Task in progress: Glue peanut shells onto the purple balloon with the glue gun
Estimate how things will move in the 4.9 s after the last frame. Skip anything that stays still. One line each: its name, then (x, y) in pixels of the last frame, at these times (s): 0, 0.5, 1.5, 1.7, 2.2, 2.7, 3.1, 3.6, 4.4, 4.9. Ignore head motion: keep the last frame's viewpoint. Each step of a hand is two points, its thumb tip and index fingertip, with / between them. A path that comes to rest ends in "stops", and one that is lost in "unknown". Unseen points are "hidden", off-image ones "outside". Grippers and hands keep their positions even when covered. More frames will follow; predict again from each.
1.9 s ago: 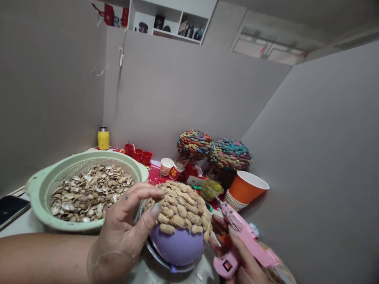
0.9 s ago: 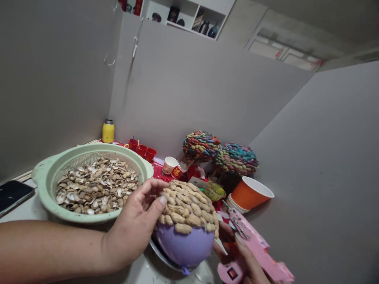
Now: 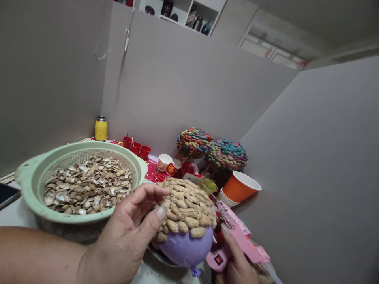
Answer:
purple balloon covered with peanut shells: (184, 222) (182, 219) (179, 215) (179, 215) (181, 215) (182, 215) (182, 214) (184, 216) (183, 217) (179, 212)
pink glue gun: (238, 234) (232, 231) (235, 231) (235, 231) (234, 232) (234, 232) (235, 232) (235, 231) (234, 231) (279, 255)
left hand: (167, 206)/(168, 198) (172, 210)/(173, 202) (164, 211)/(174, 205) (168, 217)/(180, 215) (172, 206)/(182, 207) (170, 208)/(182, 209) (171, 207)/(181, 205) (172, 213)/(185, 215) (178, 216)/(185, 217) (188, 239)/(189, 250)
right hand: (221, 225)/(216, 216) (218, 223)/(213, 215) (219, 223)/(214, 212) (217, 224)/(214, 211) (218, 226)/(212, 213) (215, 231)/(210, 220) (217, 229)/(210, 215) (214, 232)/(211, 223) (212, 239)/(211, 225) (244, 234)/(235, 234)

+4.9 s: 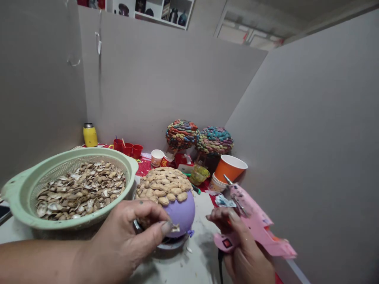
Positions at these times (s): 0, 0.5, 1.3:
pink glue gun: (255, 224) outside outside
small peanut shell piece: (175, 228) outside hidden
left hand: (168, 223)/(170, 233) outside outside
right hand: (226, 211)/(219, 213) outside outside

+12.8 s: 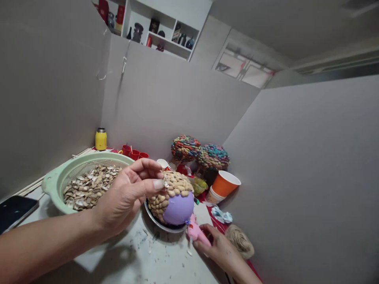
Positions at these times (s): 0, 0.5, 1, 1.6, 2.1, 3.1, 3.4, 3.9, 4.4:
purple balloon covered with peanut shells: (171, 198) (171, 198) (175, 203) (178, 204) stops
small peanut shell piece: (165, 183) (157, 178) (152, 189) (166, 199) (168, 201) (168, 200) (167, 200) (167, 199) (167, 196)
left hand: (167, 183)/(161, 170) (159, 177)/(154, 169) (154, 190)/(150, 182) (169, 199)/(163, 193) (170, 201)/(164, 194) (170, 201)/(163, 195) (170, 201)/(164, 194) (170, 200)/(163, 194) (171, 198)/(164, 193)
right hand: (197, 238)/(200, 231) (186, 178)/(185, 166) (183, 183)/(181, 171) (190, 189)/(191, 174) (194, 190)/(196, 175) (190, 182)/(195, 171) (190, 183)/(196, 171) (187, 187)/(198, 170) (196, 189)/(202, 171)

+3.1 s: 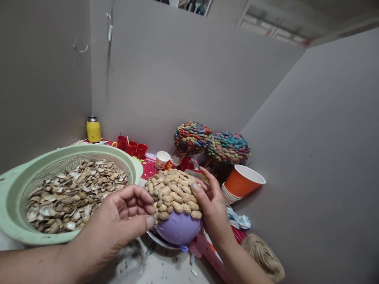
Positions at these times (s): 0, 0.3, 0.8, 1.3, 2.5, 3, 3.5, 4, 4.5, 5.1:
purple balloon covered with peanut shells: (175, 207) (175, 207) (177, 207) (177, 207) (183, 209) (182, 209) (180, 208) stops
small peanut shell piece: (156, 215) (155, 216) (155, 215) (154, 211) (151, 215) (163, 226) hidden hidden hidden (179, 219)
left hand: (159, 218)/(150, 207) (159, 218)/(151, 206) (159, 216)/(150, 205) (160, 214)/(150, 204) (155, 220)/(147, 207) (156, 226)/(162, 229) (172, 224)/(185, 233) (175, 225)/(192, 227) (169, 220)/(186, 222) (170, 220)/(185, 220)
right hand: (193, 184)/(200, 168) (193, 185)/(202, 167) (188, 191)/(204, 167) (200, 195)/(211, 169) (209, 186)/(207, 170) (209, 186)/(206, 169) (213, 188)/(209, 167) (213, 188)/(210, 167) (213, 189)/(210, 168) (208, 189)/(208, 170)

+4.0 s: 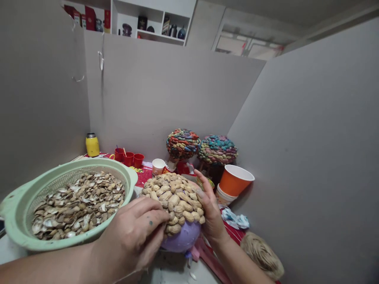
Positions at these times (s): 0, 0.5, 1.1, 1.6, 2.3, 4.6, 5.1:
purple balloon covered with peanut shells: (174, 211) (173, 211) (172, 212) (171, 211) (172, 212) (168, 209) (159, 210)
left hand: (160, 222)/(174, 222) (157, 218)/(169, 218) (158, 219)/(169, 216) (147, 220)/(154, 197) (159, 212)/(158, 179) unknown
right hand: (197, 188)/(197, 170) (197, 189)/(197, 171) (195, 190)/(196, 173) (197, 190)/(196, 174) (196, 191)/(197, 174) (190, 186)/(189, 176) outside

